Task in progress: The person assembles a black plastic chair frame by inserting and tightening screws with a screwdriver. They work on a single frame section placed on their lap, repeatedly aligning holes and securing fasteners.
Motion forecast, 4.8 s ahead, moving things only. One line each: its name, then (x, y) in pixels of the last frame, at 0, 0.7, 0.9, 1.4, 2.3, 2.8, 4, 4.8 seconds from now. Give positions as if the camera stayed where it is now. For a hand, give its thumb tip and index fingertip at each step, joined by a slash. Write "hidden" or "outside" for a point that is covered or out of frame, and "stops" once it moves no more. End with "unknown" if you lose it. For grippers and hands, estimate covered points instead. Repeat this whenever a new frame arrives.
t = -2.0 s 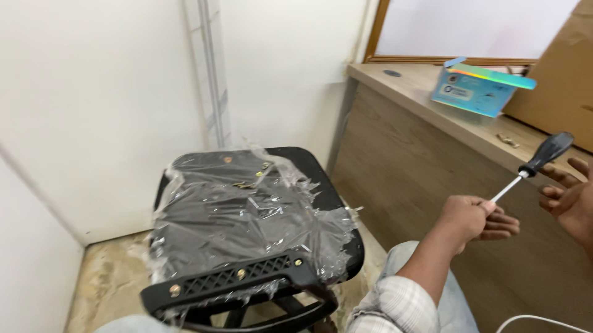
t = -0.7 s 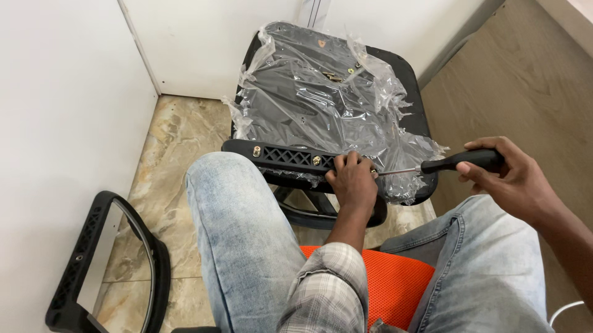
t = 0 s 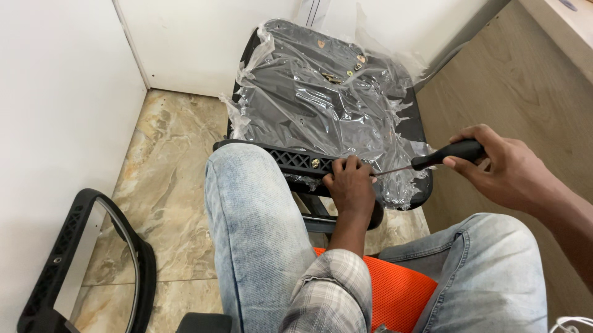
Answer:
black-handled screwdriver: (428, 161) (429, 152) (428, 151) (436, 154) (448, 150) (444, 152) (433, 151) (431, 151)
left hand: (371, 179)/(372, 173) (377, 176)/(371, 168) (374, 179)/(373, 172) (441, 160)/(441, 151) (452, 162)/(449, 139) (459, 166)/(450, 134) (443, 168)/(439, 139) (441, 163)/(433, 134)
right hand: (443, 164)/(458, 140) (451, 148)/(453, 130) (443, 136)/(464, 142) (459, 161)/(445, 136) (449, 158)/(462, 149) (456, 165)/(441, 136) (435, 162)/(437, 144) (456, 169)/(433, 149)

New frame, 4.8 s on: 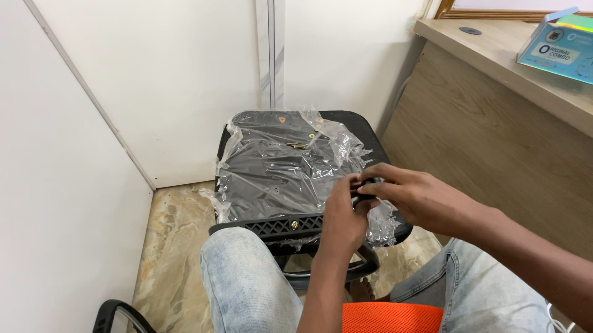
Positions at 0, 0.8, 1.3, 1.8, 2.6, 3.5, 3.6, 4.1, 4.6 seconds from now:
black-handled screwdriver: (362, 191) (375, 186) (372, 183) (373, 182) (370, 180) (371, 179) (373, 180) stops
left hand: (376, 197)/(362, 175) (390, 202)/(365, 170) (382, 194)/(371, 176) (380, 187)/(364, 162) (381, 185)/(366, 162) (383, 188)/(366, 164) (384, 189)/(370, 169) (389, 195)/(362, 165) (388, 196)/(369, 168)
right hand: (383, 201)/(359, 190) (388, 195)/(397, 180) (381, 195)/(367, 168) (383, 192)/(363, 166) (385, 184)/(366, 170) (388, 183)/(367, 168) (390, 185)/(367, 167) (374, 183)/(373, 166) (390, 184)/(373, 168)

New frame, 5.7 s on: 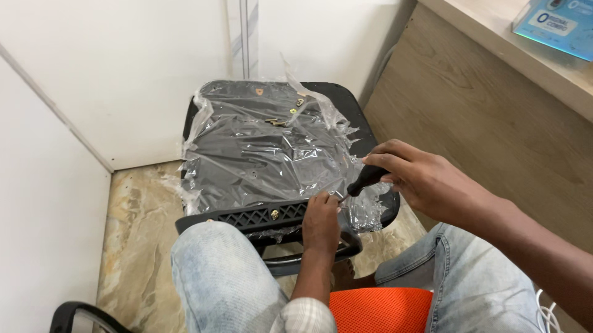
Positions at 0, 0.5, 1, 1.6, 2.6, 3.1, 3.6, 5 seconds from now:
black-handled screwdriver: (361, 182) (358, 184) (352, 182) (351, 182) (346, 186) stops
right hand: (385, 185)/(365, 159) (370, 190)/(354, 163) (362, 185)/(346, 162) (358, 178)/(354, 158) (354, 184)/(345, 166) (367, 196)/(341, 173) (368, 185)/(335, 177) (354, 189)/(354, 162)

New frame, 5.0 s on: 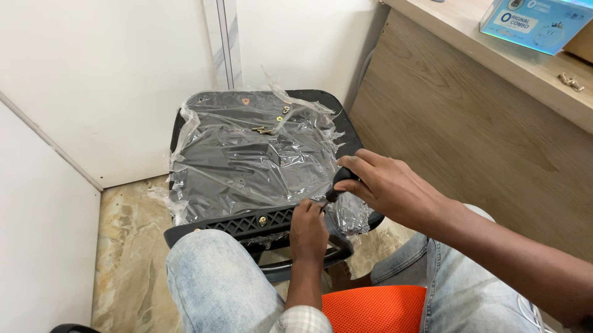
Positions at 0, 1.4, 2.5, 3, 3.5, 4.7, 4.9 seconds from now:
left hand: (322, 214)/(323, 207) (356, 194)/(339, 173) (363, 193)/(344, 164) (364, 191)/(349, 168) (362, 192)/(338, 164) (366, 199)/(345, 174) (350, 197)/(345, 178)
right hand: (343, 191)/(343, 165) (361, 198)/(333, 178) (357, 199)/(338, 171) (363, 191)/(340, 176) (361, 198)/(346, 175) (359, 193)/(357, 178) (352, 197)/(348, 172)

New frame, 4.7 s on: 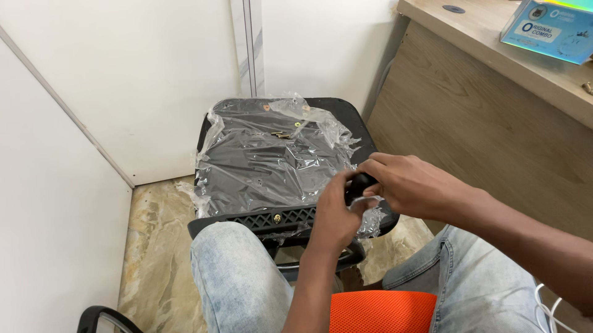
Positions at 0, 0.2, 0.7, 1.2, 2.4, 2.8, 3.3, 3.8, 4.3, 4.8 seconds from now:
black-handled screwdriver: (356, 188) (352, 188) (352, 188) (353, 190) (347, 193) (343, 198) (360, 196) (358, 201) (356, 194) (357, 196)
left hand: (374, 198)/(355, 174) (359, 196)/(355, 178) (363, 195)/(357, 178) (362, 197)/(357, 181) (332, 214)/(330, 211) (332, 214)/(327, 210) (300, 224)/(291, 234) (296, 214)/(289, 232) (302, 216)/(287, 241) (288, 209)/(275, 233)
right hand: (367, 192)/(366, 178) (360, 195)/(357, 172) (355, 198)/(350, 170) (349, 197)/(353, 177) (347, 192)/(367, 181) (344, 203)/(346, 186) (376, 201)/(358, 192) (368, 206)/(360, 196) (366, 199)/(367, 189) (369, 206)/(355, 192)

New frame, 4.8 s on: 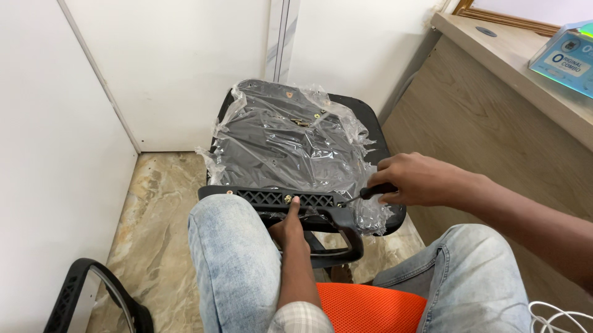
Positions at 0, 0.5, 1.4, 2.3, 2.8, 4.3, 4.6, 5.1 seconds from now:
black-handled screwdriver: (370, 192) (369, 184) (377, 186) (385, 178) (386, 174) (390, 173) (387, 173) (396, 176)
brass screw: (341, 204) (342, 203) (346, 200) (348, 195) (348, 195) (351, 192) stops
left hand: (297, 197)/(278, 219) (303, 200)/(272, 221) (309, 198)/(275, 220) (310, 195)/(281, 217) (308, 197)/(273, 218) (310, 194)/(273, 222) (314, 196)/(285, 212) (316, 195)/(285, 217)
right hand: (381, 204)/(368, 189) (377, 183)/(378, 174) (387, 193)/(377, 185) (399, 184)/(385, 169) (395, 177)/(405, 175) (402, 176)/(408, 175) (398, 180)/(390, 165) (401, 179)/(405, 181)

